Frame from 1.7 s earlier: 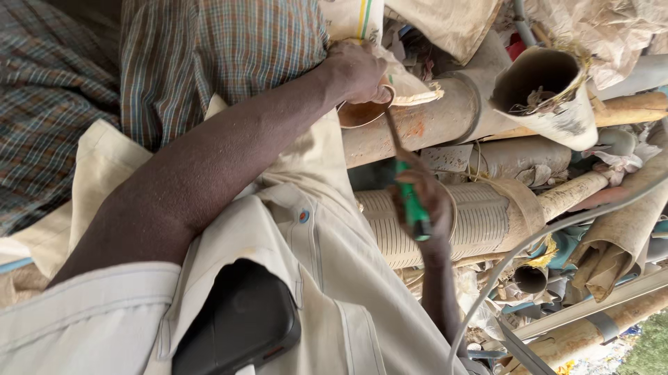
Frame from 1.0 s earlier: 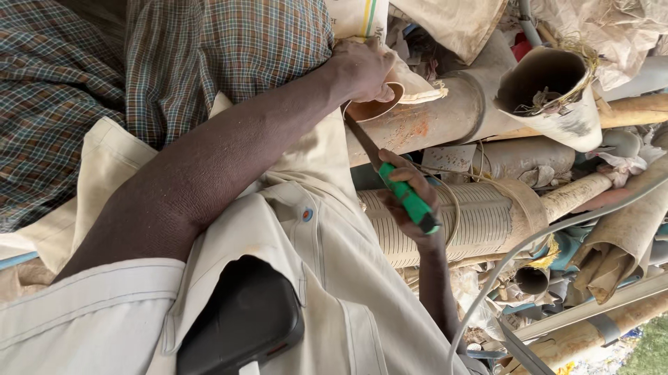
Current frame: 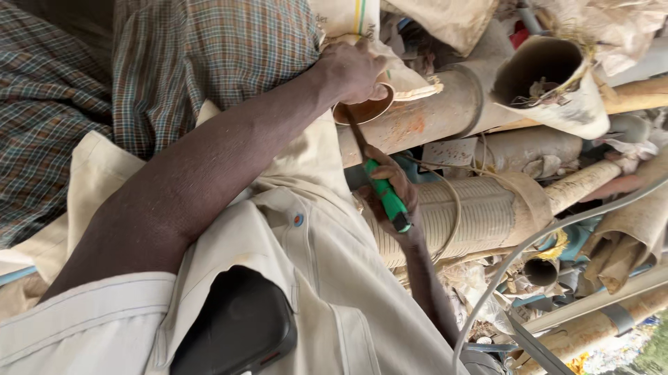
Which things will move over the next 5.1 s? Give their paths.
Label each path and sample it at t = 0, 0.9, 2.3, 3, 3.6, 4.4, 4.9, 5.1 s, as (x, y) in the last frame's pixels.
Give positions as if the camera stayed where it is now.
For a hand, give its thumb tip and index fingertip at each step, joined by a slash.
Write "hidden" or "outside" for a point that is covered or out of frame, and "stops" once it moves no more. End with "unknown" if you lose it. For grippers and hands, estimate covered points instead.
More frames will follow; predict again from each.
green-handled knife: (374, 170) (405, 171) (371, 182) (369, 181) (408, 170) (391, 169) (413, 166) (379, 172)
short orange plastic pipe piece: (364, 100) (369, 100) (367, 100) (369, 101) (368, 100) (373, 97) stops
left hand: (387, 97)/(385, 56) (382, 99)/(379, 60) (385, 105)/(387, 55) (382, 100)/(377, 55) (385, 103)/(385, 56) (382, 107)/(397, 57) (369, 112)/(395, 51) (354, 113)/(383, 52)
right hand: (363, 186)/(377, 174) (383, 184)/(400, 175) (393, 223)/(379, 182) (357, 197)/(370, 188) (394, 185)/(411, 177) (384, 185)/(397, 174) (397, 178)/(414, 173) (362, 185)/(378, 178)

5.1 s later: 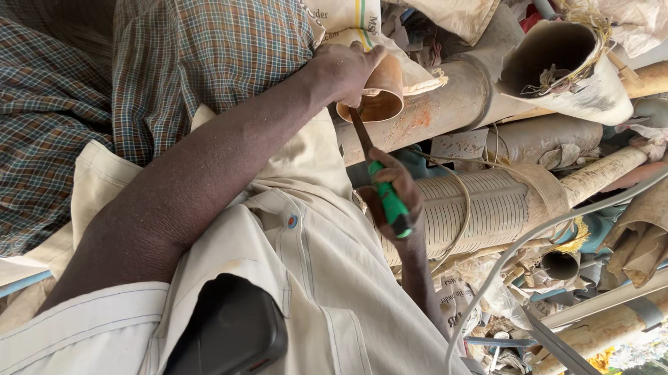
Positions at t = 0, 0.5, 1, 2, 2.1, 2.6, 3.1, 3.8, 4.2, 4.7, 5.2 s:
green-handled knife: (376, 169) (380, 158) (373, 160) (375, 165) (374, 166) (359, 165) (364, 165) (369, 174) (356, 179) (366, 173) (367, 171)
left hand: (350, 108)/(376, 43) (352, 121)/(371, 41) (359, 112)/(372, 42) (342, 87)/(367, 38) (350, 88)/(368, 37) (371, 110)/(363, 40) (372, 118)/(370, 45) (373, 118)/(368, 45) (378, 115)/(360, 52) (376, 115)/(367, 48) (376, 111)/(370, 45)
right hand: (360, 183)/(375, 175) (367, 175)/(379, 166) (360, 178)/(375, 170) (365, 183)/(379, 176) (363, 181)/(376, 177) (349, 181)/(359, 176) (352, 181)/(363, 177) (357, 194)/(368, 190) (351, 202)/(354, 196) (357, 193)/(368, 190) (359, 187)/(366, 184)

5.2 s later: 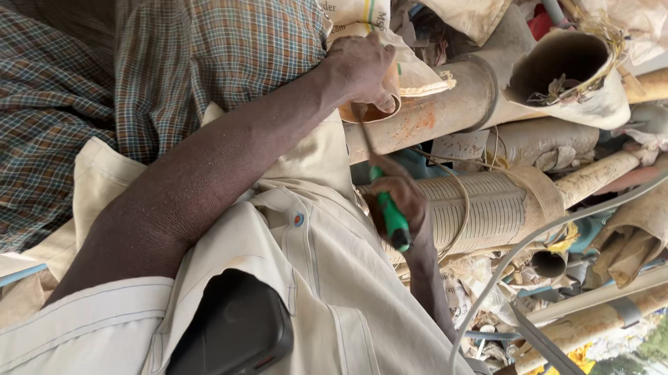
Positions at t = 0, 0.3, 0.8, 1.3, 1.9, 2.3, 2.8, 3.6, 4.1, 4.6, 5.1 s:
green-handled knife: (376, 173) (373, 163) (374, 170) (375, 180) (365, 159) (368, 159) (416, 172) (271, 172) (148, 145) (98, 168) (53, 125)
short orange plastic pipe piece: (373, 92) (375, 93) (373, 94) (374, 93) (369, 98) (369, 101) (396, 87) outside outside outside outside
left hand: (385, 112)/(382, 44) (393, 113)/(381, 49) (385, 110)/(373, 55) (391, 110)/(374, 55) (391, 111)/(375, 57) (381, 97)/(376, 59) (412, 76)/(399, 61) outside outside outside outside
right hand: (366, 188)/(374, 185) (358, 183)/(369, 173) (367, 197)/(372, 182) (362, 199)/(376, 192) (362, 180)/(363, 171) (358, 185)/(367, 170) (406, 192)/(423, 181) (259, 218)/(291, 210) (151, 196)/(163, 183) (117, 217)/(119, 204) (80, 183)/(70, 162)

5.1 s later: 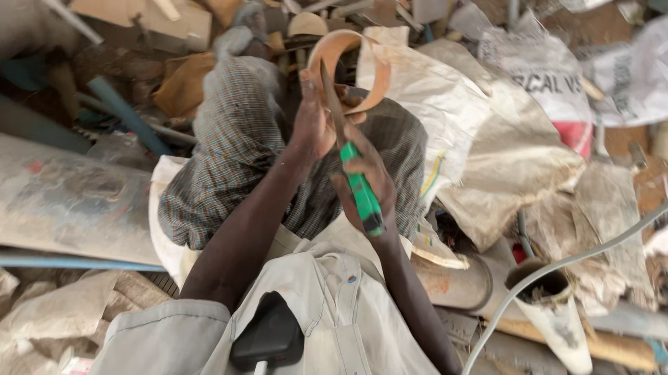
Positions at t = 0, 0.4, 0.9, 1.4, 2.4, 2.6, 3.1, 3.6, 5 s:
green-handled knife: (348, 152) (341, 154) (390, 151) (375, 150) (367, 162) (383, 166) (359, 169) (360, 161) (376, 161)
short orange plastic pipe piece: (349, 72) (334, 78) (360, 83) (361, 66) (347, 74) (346, 78) (347, 82) (348, 75) (354, 77)
left hand: (295, 78)/(337, 86) (298, 75)/(327, 87) (343, 86)/(317, 61) (312, 78)/(333, 54) (293, 74)/(332, 59) (302, 75)/(333, 58) (307, 86)/(336, 58) (309, 74)/(336, 56) (309, 77)/(343, 60)
right hand: (327, 176)/(344, 166) (326, 177)/(342, 169) (384, 166)/(403, 154) (378, 171)/(388, 158) (360, 183)/(373, 170) (366, 181)/(376, 182) (352, 198)/(362, 188) (344, 185)/(349, 184) (360, 176)/(362, 179)

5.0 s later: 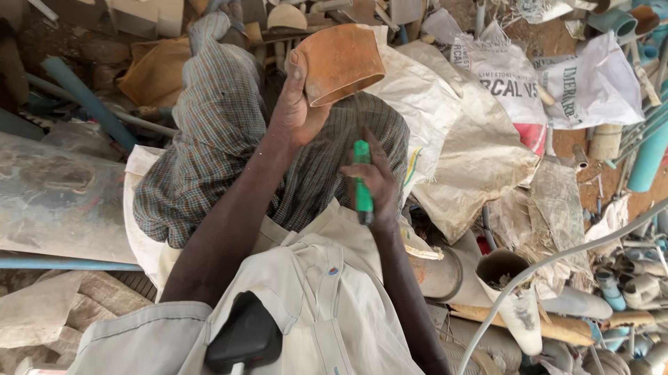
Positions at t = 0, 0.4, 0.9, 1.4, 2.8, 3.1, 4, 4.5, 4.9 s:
green-handled knife: (361, 152) (358, 158) (350, 161) (339, 153) (388, 168) (389, 165) (355, 160) (349, 158) (355, 157)
short orange plastic pipe piece: (339, 65) (340, 72) (317, 47) outside (280, 65) (346, 101) (337, 119) (325, 121) (333, 127)
left hand: (293, 62)/(328, 46) (287, 63)/(328, 47) (272, 52)/(294, 31) outside (283, 118)/(285, 111) (335, 117)/(328, 133) (335, 129)/(336, 129) (323, 130)/(327, 131) (326, 129)/(331, 127)
right hand: (345, 167)/(347, 170) (355, 188)/(363, 176) (334, 184)/(350, 177) (343, 171)/(353, 160) (381, 206)/(390, 188) (369, 191)/(386, 182) (354, 197)/(355, 180) (350, 198)/(347, 177) (355, 192)/(352, 175)

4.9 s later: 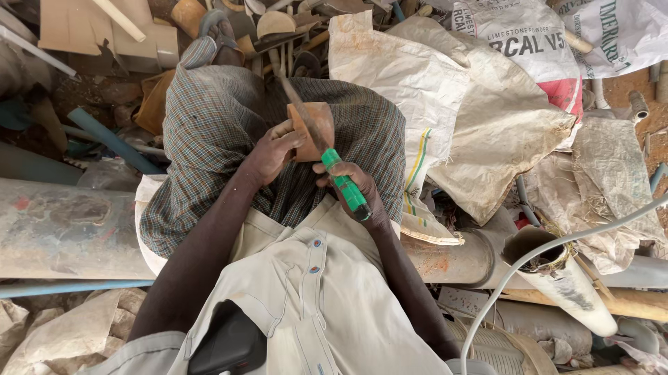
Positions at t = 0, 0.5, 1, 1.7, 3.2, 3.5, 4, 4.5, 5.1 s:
green-handled knife: (328, 155) (316, 158) (314, 150) (312, 164) (307, 123) (311, 116) (309, 137) (316, 116) (300, 121)
short orange plastic pipe piece: (311, 130) (310, 126) (302, 118) (302, 132) (272, 111) (273, 110) (288, 117) (280, 108) (267, 86)
left hand: (304, 133)/(311, 130) (298, 126)/(306, 123) (286, 122)/(295, 118) (292, 122)/(303, 126) (295, 106)/(302, 120) (297, 109)/(302, 125) (300, 105)/(308, 105) (305, 110)/(306, 120) (283, 89)/(268, 72)
right hand: (334, 190)/(329, 174) (326, 198)/(321, 176) (364, 176)/(338, 162) (313, 183)/(316, 170) (308, 149)/(312, 121) (312, 149)/(312, 117) (317, 153)/(316, 123) (316, 141)/(309, 113) (303, 136)/(304, 101)

